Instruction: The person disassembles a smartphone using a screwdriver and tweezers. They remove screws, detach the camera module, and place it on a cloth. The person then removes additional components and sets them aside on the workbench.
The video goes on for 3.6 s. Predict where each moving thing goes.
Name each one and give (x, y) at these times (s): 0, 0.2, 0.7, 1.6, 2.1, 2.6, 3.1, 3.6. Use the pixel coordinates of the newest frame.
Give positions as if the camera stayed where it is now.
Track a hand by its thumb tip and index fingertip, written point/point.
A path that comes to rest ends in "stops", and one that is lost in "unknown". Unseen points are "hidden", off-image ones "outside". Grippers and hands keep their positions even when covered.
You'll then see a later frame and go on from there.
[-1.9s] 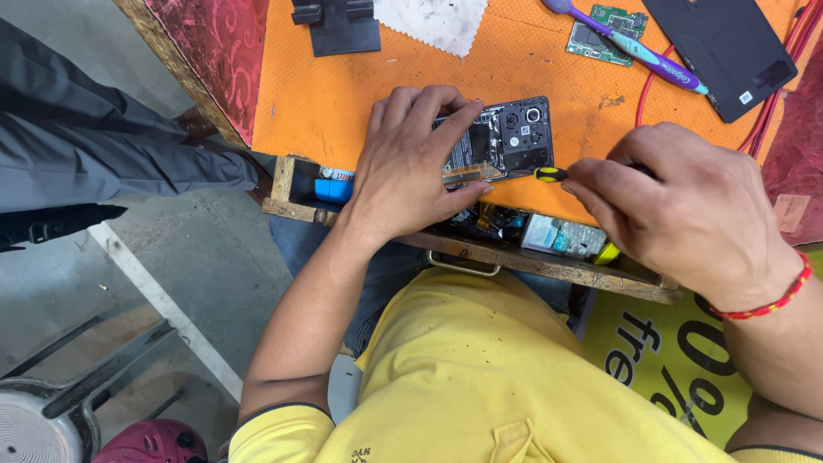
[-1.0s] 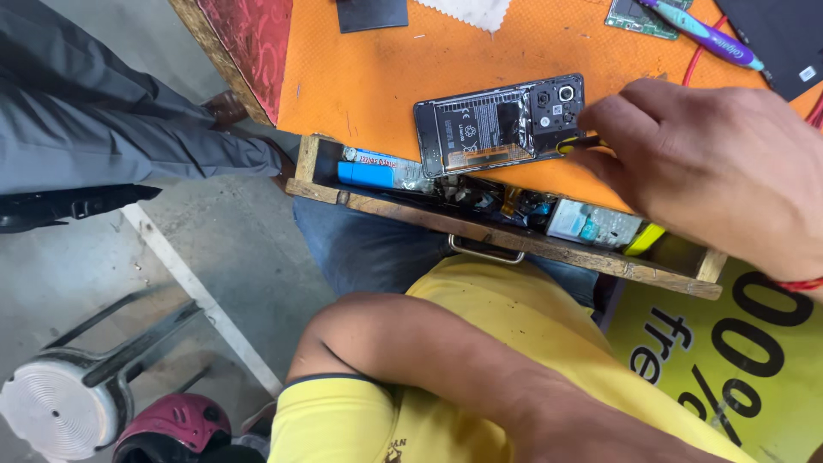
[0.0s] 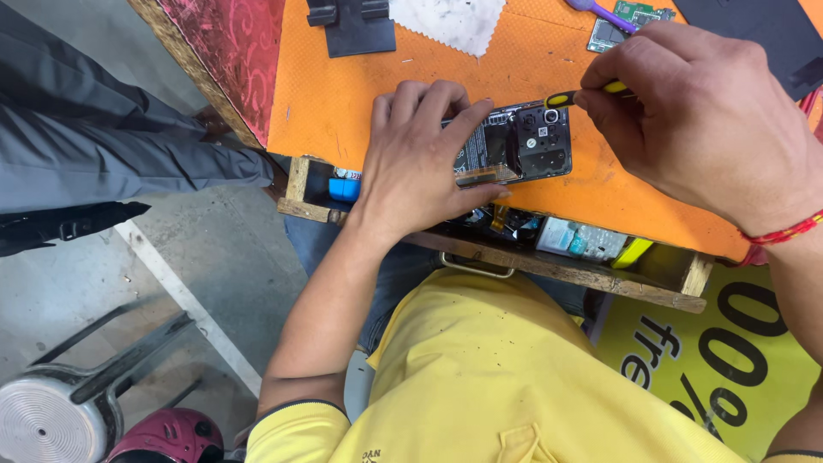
opened black smartphone: (492, 149) (492, 146) (492, 144) (503, 137) stops
yellow and black screwdriver: (585, 94) (583, 95) (568, 97) (667, 125) (630, 151) (593, 141) (566, 135) (593, 111)
right hand: (589, 97)/(610, 84) (586, 99)/(603, 84) (572, 109)/(583, 89) (687, 124)/(714, 127) (642, 151)/(666, 149) (629, 157)/(625, 144) (621, 151)/(617, 128) (635, 130)/(642, 118)

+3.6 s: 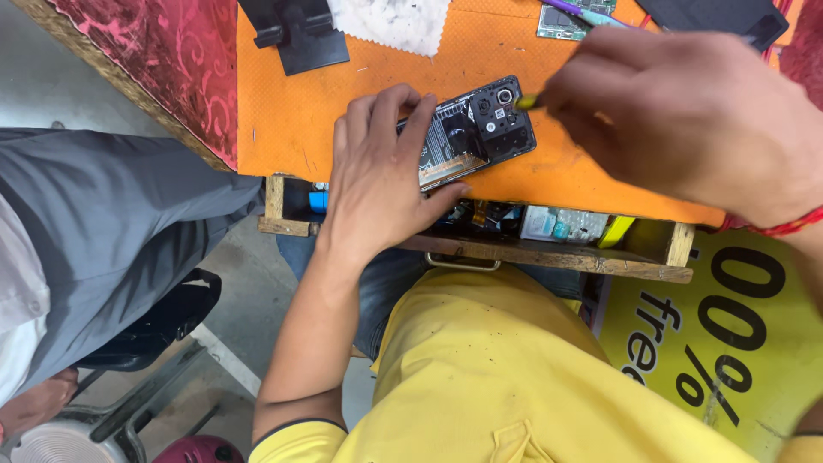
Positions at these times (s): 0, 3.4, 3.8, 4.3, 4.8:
opened black smartphone: (459, 138) (356, 51) (366, 48) (485, 103) (499, 126)
yellow and black screwdriver: (540, 100) (465, 192) (459, 184) (587, 36) (572, 24)
left hand: (459, 187)/(430, 96) (372, 94)/(342, 74) (373, 83)/(339, 58) (453, 147)/(441, 106) (479, 159)/(469, 119)
right hand: (576, 115)/(581, 103) (468, 32)/(475, 25) (470, 213)/(474, 187) (602, 62)/(618, 41) (531, 111)/(538, 54)

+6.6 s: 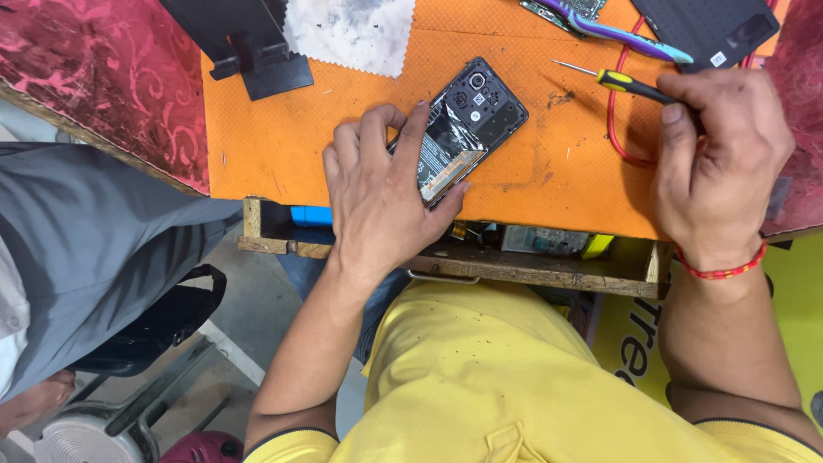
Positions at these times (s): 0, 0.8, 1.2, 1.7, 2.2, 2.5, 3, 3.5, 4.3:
opened black smartphone: (450, 139) (458, 125) (455, 128) (450, 132) (447, 141) (447, 142) (459, 134) (470, 156) (472, 169)
yellow and black screwdriver: (630, 85) (618, 90) (615, 91) (611, 91) (600, 95) (599, 93) (606, 92) (568, 114) (545, 113)
left hand: (459, 187)/(419, 107) (500, 149)/(457, 77) (497, 148)/(445, 72) (491, 151)/(464, 59) (458, 146)/(478, 51) (453, 129)/(466, 62) (471, 183)/(423, 103) (443, 179)/(462, 122) (448, 189)/(467, 150)
right hand: (686, 125)/(677, 104) (660, 108)/(657, 97) (654, 105)/(654, 95) (648, 115)/(647, 104) (635, 127)/(633, 113) (634, 125)/(636, 111) (600, 131)/(616, 117) (530, 164)/(553, 109) (508, 171)/(516, 155)

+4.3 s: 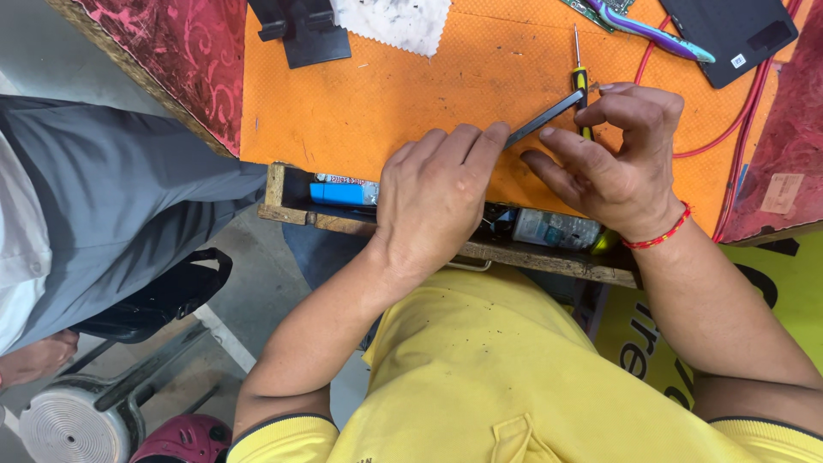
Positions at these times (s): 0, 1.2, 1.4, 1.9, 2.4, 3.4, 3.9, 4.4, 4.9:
right hand: (531, 153)/(545, 133) (594, 106)/(602, 136) (600, 107)/(608, 131) (586, 114)/(567, 122) (574, 129)/(557, 111) (569, 129)/(567, 116) (586, 128)/(596, 101) (590, 130)/(604, 110) (588, 128)/(603, 113)

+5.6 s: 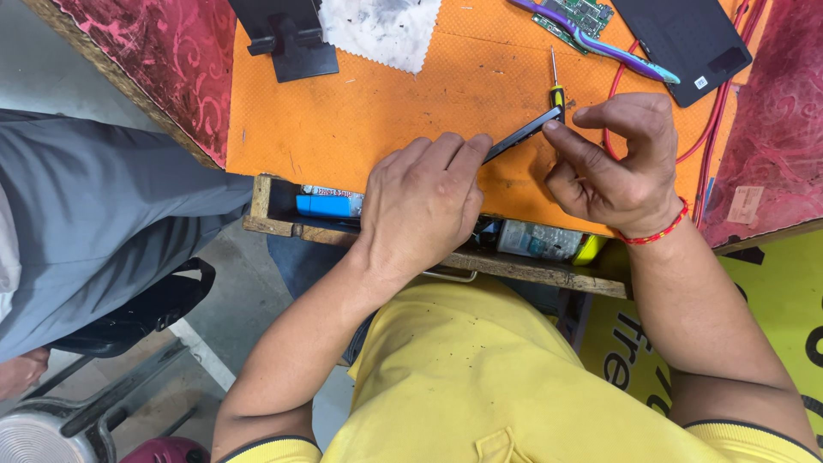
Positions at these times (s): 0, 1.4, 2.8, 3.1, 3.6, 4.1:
opened black smartphone: (489, 156) (466, 142) (475, 143) (477, 144) (474, 143) (470, 144)
left hand: (468, 184)/(482, 139) (459, 159)/(457, 93) (491, 178)/(474, 98) (491, 176)/(471, 101) (477, 136)/(459, 126) (467, 122)/(455, 115)
right hand: (569, 152)/(550, 131) (511, 89)/(508, 74) (519, 127)/(515, 80) (513, 124)/(520, 84) (514, 113)/(511, 73) (508, 98)/(497, 63)

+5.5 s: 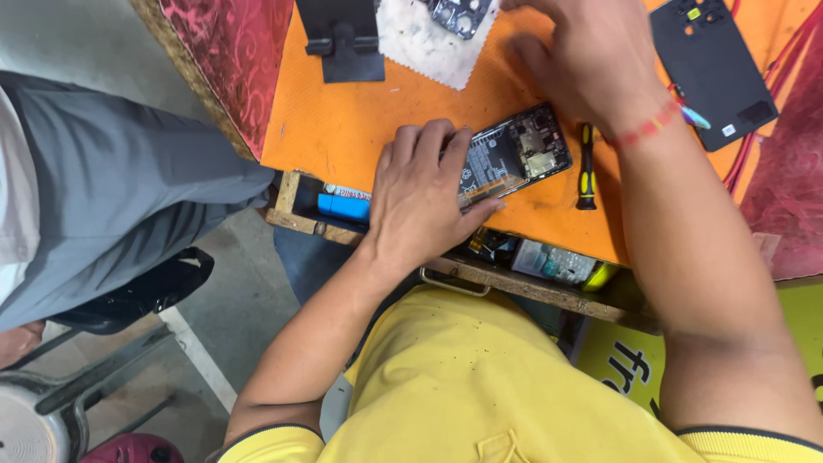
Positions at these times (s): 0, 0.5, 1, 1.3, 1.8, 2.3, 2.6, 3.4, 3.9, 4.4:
opened black smartphone: (495, 163) (521, 168) (537, 184) (537, 184) (538, 178) (535, 172) (538, 180) (541, 176) (547, 172) (539, 181)
left hand: (492, 205)/(466, 136) (509, 183)/(491, 155) (525, 202)/(507, 188) (527, 197)/(511, 184) (530, 190)/(511, 180) (532, 183)/(506, 178) (534, 193)/(510, 182) (534, 189)/(511, 180) (540, 190)/(515, 179) (540, 198)/(516, 185)

